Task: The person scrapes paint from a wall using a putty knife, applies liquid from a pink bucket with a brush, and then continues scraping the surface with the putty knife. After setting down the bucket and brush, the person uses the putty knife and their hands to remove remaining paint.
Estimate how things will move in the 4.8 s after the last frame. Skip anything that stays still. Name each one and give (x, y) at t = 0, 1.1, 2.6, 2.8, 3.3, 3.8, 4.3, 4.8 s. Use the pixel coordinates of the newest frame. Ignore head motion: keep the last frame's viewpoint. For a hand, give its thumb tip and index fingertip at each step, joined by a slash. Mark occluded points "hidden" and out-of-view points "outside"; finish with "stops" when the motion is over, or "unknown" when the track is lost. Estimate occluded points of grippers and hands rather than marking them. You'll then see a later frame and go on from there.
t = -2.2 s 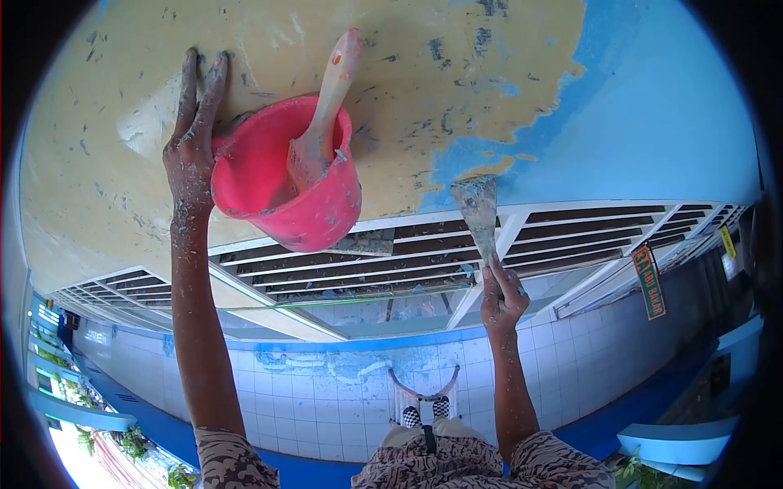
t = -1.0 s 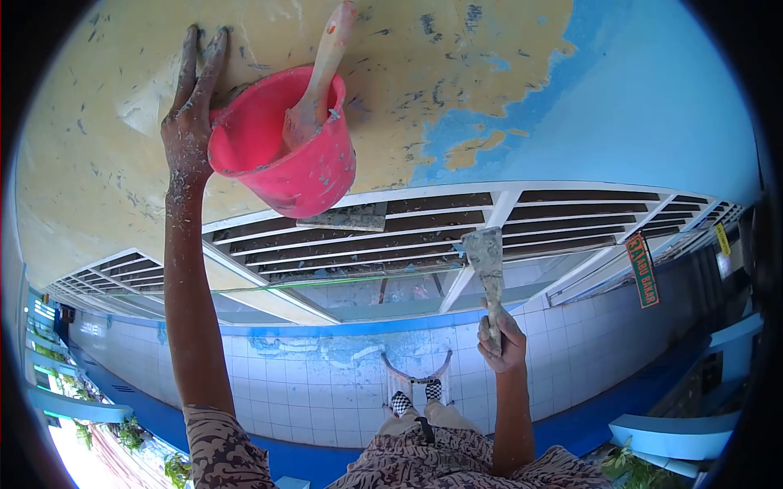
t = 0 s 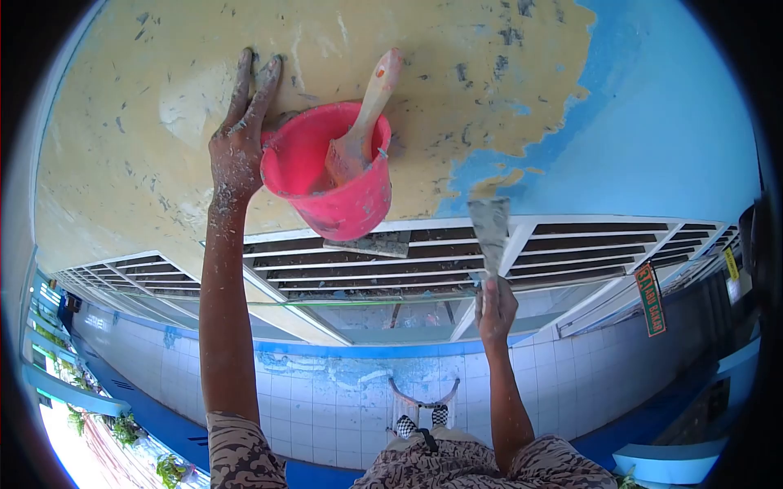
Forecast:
metal putty knife: (491, 242) (479, 240) (478, 222) (474, 220) (480, 220) (474, 212) (471, 212) (468, 206)
right hand: (494, 279)/(477, 277) (478, 233)/(472, 235) (476, 209)/(466, 218) (471, 210)/(463, 220) (476, 210)/(470, 219) (471, 200)/(462, 211) (471, 200)/(464, 208) (467, 194)/(459, 207)

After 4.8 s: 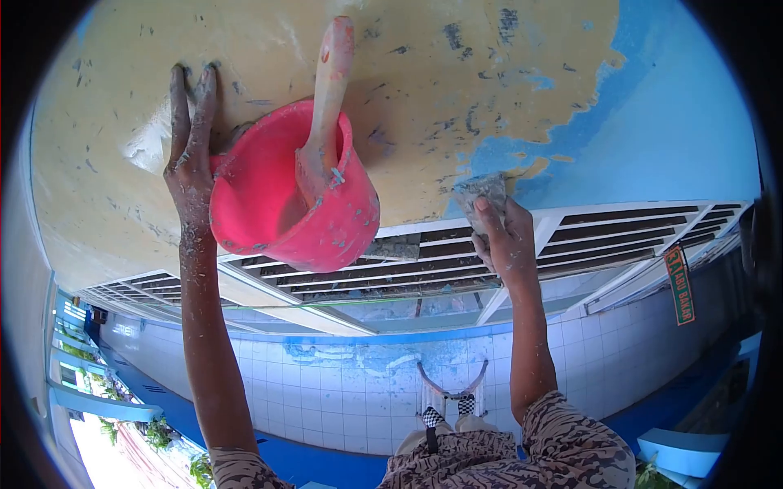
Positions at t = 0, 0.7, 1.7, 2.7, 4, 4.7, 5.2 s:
metal putty knife: (482, 205) (457, 190) (481, 211) (484, 204) (495, 202) (507, 188) (592, 196)
right hand: (480, 193)/(472, 205) (457, 191)/(458, 193) (479, 204)/(473, 211) (475, 188)/(467, 202) (504, 186)/(484, 204) (500, 186)/(509, 186) (509, 186)/(513, 189)

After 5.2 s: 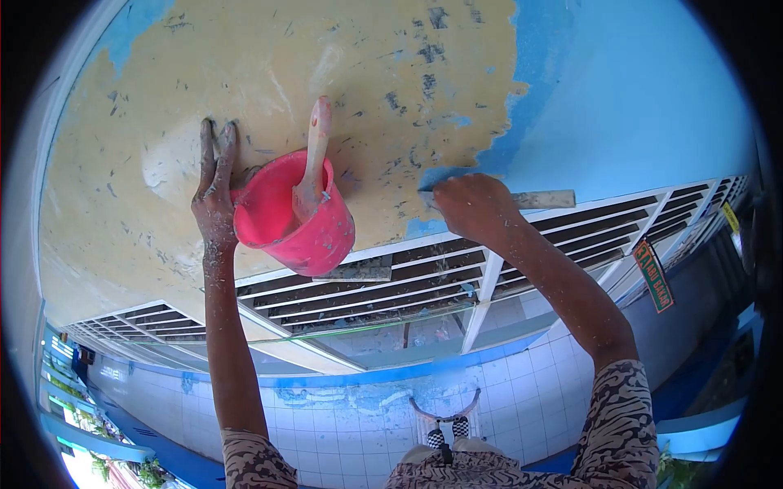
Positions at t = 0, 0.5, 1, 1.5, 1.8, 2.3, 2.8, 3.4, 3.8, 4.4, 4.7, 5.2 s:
pink plastic bucket: (295, 213) (293, 214) (295, 213) (296, 215) (295, 215) (294, 215) (295, 217) (346, 310) (380, 340) (413, 351) (369, 342) (350, 334)
wide paintbrush with pale handle: (313, 167) (316, 168) (315, 170) (312, 172) (313, 170) (311, 172) (310, 176) (352, 280) (381, 316) (421, 335) (378, 324) (358, 317)
metal putty knife: (520, 200) (472, 372) (468, 390) (529, 271) (452, 229) (481, 180) (372, 10) (372, 15) (378, 11) (414, 37) stops
left hand: (252, 168)/(230, 128) (253, 172)/(231, 126) (252, 175)/(229, 131) (253, 175)/(229, 129) (255, 177)/(230, 130) (254, 179)/(225, 129) (258, 181)/(225, 131) (299, 294)/(291, 297) (349, 357)/(341, 358) (377, 357)/(374, 352) (334, 345)/(330, 342) (314, 337)/(313, 324)
right hand: (450, 203)/(455, 206) (454, 357)/(451, 351) (454, 380)/(457, 380) (491, 271)/(526, 250) (454, 265)/(452, 240) (475, 221)/(502, 181) (396, 36)/outside (399, 44)/outside (397, 35)/outside (404, 40)/outside (418, 39)/outside (405, 40)/outside

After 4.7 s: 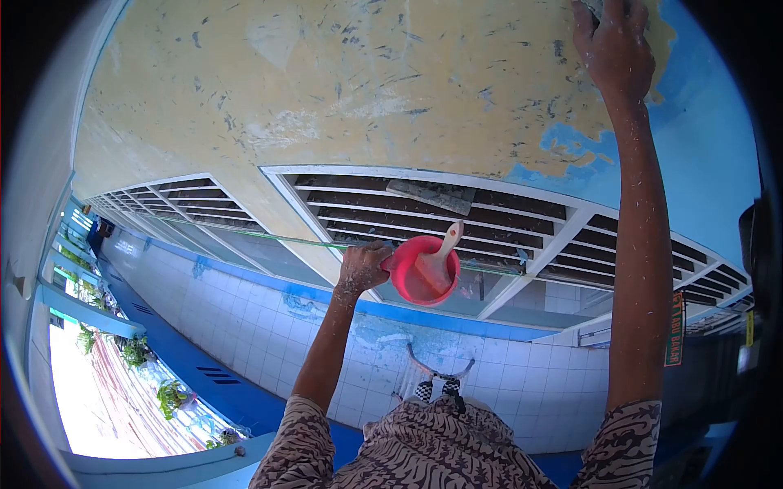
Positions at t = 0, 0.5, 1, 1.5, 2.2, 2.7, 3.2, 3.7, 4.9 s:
pink plastic bucket: (425, 270) (409, 255) (500, 280) (529, 256) (468, 105) (460, 115) (455, 116) stops
wide paintbrush with pale handle: (440, 256) (424, 242) (514, 269) (552, 251) (502, 75) (518, 57) (472, 102) (495, 83) (526, 36)
metal putty knife: (592, 9) (592, 7) (585, 0) outside outside (549, 117) (562, 48) (527, 94) (519, 106)
left hand: (388, 262)/(386, 257) (370, 248)/(375, 233) (460, 269)/(478, 228) (480, 229)/(498, 199) (388, 63)/outside (398, 75)/outside (402, 76)/outside (403, 76)/outside (407, 72)/outside
right hand: (590, 13)/outside (583, 7)/outside (581, 7)/outside (581, 14)/outside (583, 34)/outside (582, 166)/(585, 102) (527, 107)/(482, 85) (641, 67)/(627, 66) (525, 11)/(544, 28)

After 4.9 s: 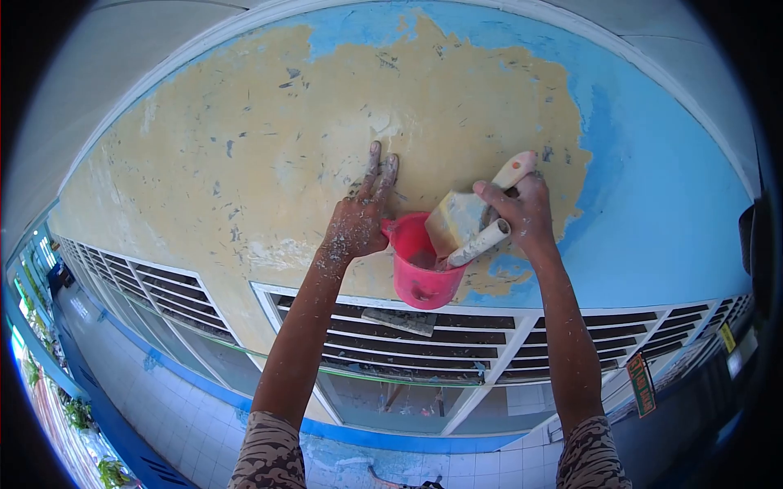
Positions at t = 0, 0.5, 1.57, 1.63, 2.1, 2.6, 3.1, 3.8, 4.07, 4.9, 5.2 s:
wide paintbrush with pale handle: (480, 202) (493, 200) (491, 185) (495, 170) (397, 39) (560, 58) (280, 49) (655, 105) (535, 46) (575, 194) (641, 167)
metal putty knife: (472, 248) (470, 249) (470, 251) (471, 251) (457, 239) (468, 251) (467, 252) (467, 253) (465, 250) (460, 249) (459, 248)
left hand: (395, 224)/(392, 155) (391, 226)/(393, 154) (389, 225)/(389, 158) (389, 225)/(390, 158) (386, 226)/(389, 158) (388, 226)/(391, 159) (381, 229)/(386, 179) (396, 224)/(391, 158) stops
right hand: (480, 186)/(491, 192) (498, 183)/(503, 193) (488, 175)/(492, 172) (494, 156)/(494, 155) (380, 30)/(395, 20) (555, 47)/(565, 44) (271, 58)/(269, 53) (654, 97)/(661, 94) (529, 60)/(528, 41) (577, 214)/(569, 194) (637, 172)/(641, 160)

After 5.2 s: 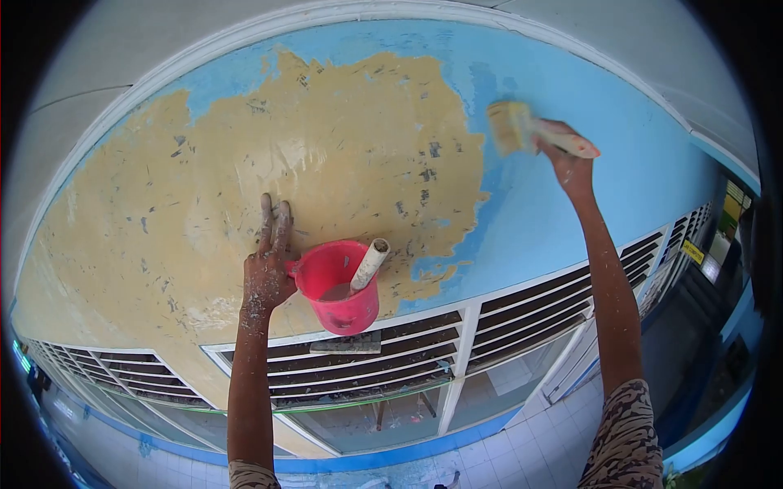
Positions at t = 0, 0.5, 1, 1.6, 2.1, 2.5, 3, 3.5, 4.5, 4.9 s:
wide paintbrush with pale handle: (538, 131) (423, 335) (425, 315) (461, 312) (536, 231) (502, 225) (445, 236) (370, 237) (345, 235) (351, 248)
right hand: (535, 137)/(537, 124) (428, 347)/(418, 338) (422, 336)/(419, 322) (451, 323)/(456, 311) (526, 239)/(531, 229) (490, 228)/(493, 218) (434, 251)/(439, 232) (359, 234)/(367, 230) (328, 232)/(335, 233) (334, 245)/(349, 224)

